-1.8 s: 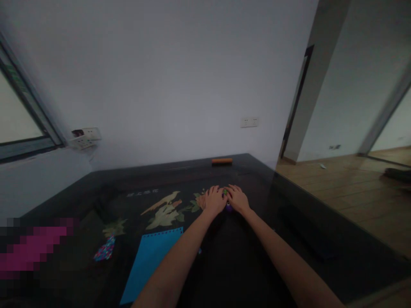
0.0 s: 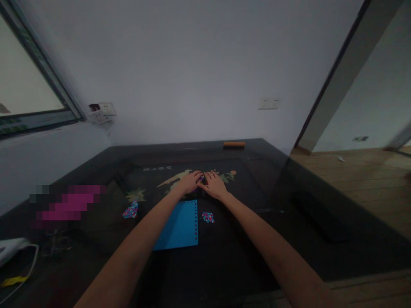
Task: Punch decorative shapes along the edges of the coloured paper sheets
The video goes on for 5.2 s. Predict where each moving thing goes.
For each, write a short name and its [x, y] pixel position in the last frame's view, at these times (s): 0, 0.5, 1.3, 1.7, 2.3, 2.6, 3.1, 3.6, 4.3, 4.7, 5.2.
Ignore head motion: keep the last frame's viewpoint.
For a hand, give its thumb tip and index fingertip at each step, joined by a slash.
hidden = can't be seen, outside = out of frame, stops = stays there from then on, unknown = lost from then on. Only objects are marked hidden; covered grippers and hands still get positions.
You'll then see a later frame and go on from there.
bunch of colourful mini craft punches: [202, 180] [183, 183] [182, 186] [186, 187] [183, 189] [183, 189] [179, 189] [177, 190] [177, 188] [183, 187] [181, 190]
left hand: [201, 180]/[204, 175] [180, 184]/[184, 177] [179, 184]/[179, 176] [193, 189]/[190, 178] [186, 191]/[188, 182] [183, 188]/[184, 180] [174, 180]/[178, 176] [168, 183]/[173, 181] [209, 242]/[205, 246] [177, 186]/[181, 184] [162, 186]/[167, 184]
right hand: [198, 184]/[204, 173] [176, 191]/[182, 177] [177, 196]/[180, 177] [194, 176]/[192, 173] [187, 184]/[186, 183] [187, 183]/[186, 181] [181, 194]/[183, 183] [184, 196]/[181, 185] [213, 218]/[221, 225] [215, 244]/[220, 253] [213, 244]/[219, 252]

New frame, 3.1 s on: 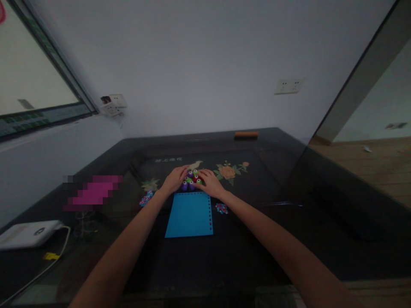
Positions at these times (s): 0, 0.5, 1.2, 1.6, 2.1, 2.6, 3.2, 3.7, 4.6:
left hand: [186, 171]/[189, 167] [180, 174]/[185, 172] [225, 233]/[221, 237] [190, 177]/[194, 175] [175, 177]/[179, 175] [229, 246]/[220, 248] [228, 286]/[220, 281] stops
right hand: [194, 185]/[195, 174] [197, 186]/[194, 176] [229, 210]/[236, 217] [230, 235]/[236, 244] [229, 235]/[235, 243] [233, 235]/[243, 242] [235, 265]/[242, 269] [233, 270]/[240, 274] [234, 271]/[239, 274]

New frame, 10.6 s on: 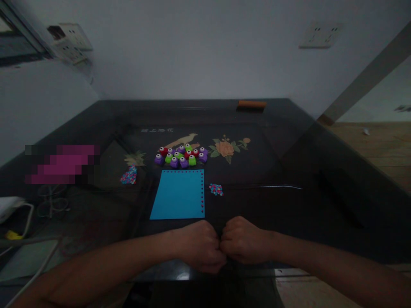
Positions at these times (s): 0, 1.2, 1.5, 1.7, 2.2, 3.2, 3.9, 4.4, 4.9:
left hand: [219, 264]/[210, 262] [218, 265]/[209, 261] [219, 263]/[209, 260] [219, 264]/[210, 260] [218, 264]/[210, 260] [219, 264]/[210, 261] [218, 264]/[211, 261] [218, 263]/[211, 260] [197, 203]/[190, 209]
right hand: [224, 251]/[229, 254] [225, 251]/[229, 255] [224, 251]/[230, 254] [224, 251]/[230, 255] [225, 251]/[230, 253] [224, 251]/[230, 254] [224, 251]/[230, 254] [225, 249]/[231, 253] [231, 214]/[244, 219]

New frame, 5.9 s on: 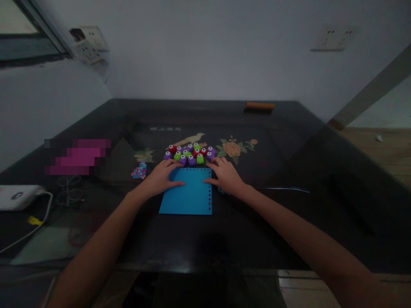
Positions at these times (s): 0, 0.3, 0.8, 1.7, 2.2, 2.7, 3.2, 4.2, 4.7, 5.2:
blue paper sheet with punched edges: [188, 191] [188, 191] [188, 191] [194, 179] [205, 173] [209, 172] [206, 172] [170, 144] [171, 146] [168, 147]
left hand: [184, 183]/[184, 166] [184, 184]/[184, 167] [184, 183]/[183, 168] [177, 161]/[177, 159] [190, 179]/[187, 165] [195, 188]/[191, 167] [196, 187]/[193, 168] [176, 161]/[172, 152] [177, 161]/[172, 153] [182, 163]/[175, 171]
right hand: [204, 181]/[206, 164] [204, 182]/[207, 167] [205, 181]/[207, 169] [209, 164]/[217, 168] [220, 154]/[228, 158] [221, 153]/[229, 157] [224, 149]/[229, 156] [211, 149]/[212, 147] [210, 150]/[210, 150] [215, 152]/[217, 150]

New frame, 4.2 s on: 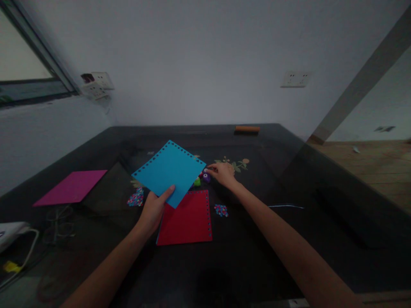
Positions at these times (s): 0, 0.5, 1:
left hand: [174, 186]/[170, 177] [175, 186]/[170, 178] [181, 188]/[174, 196]

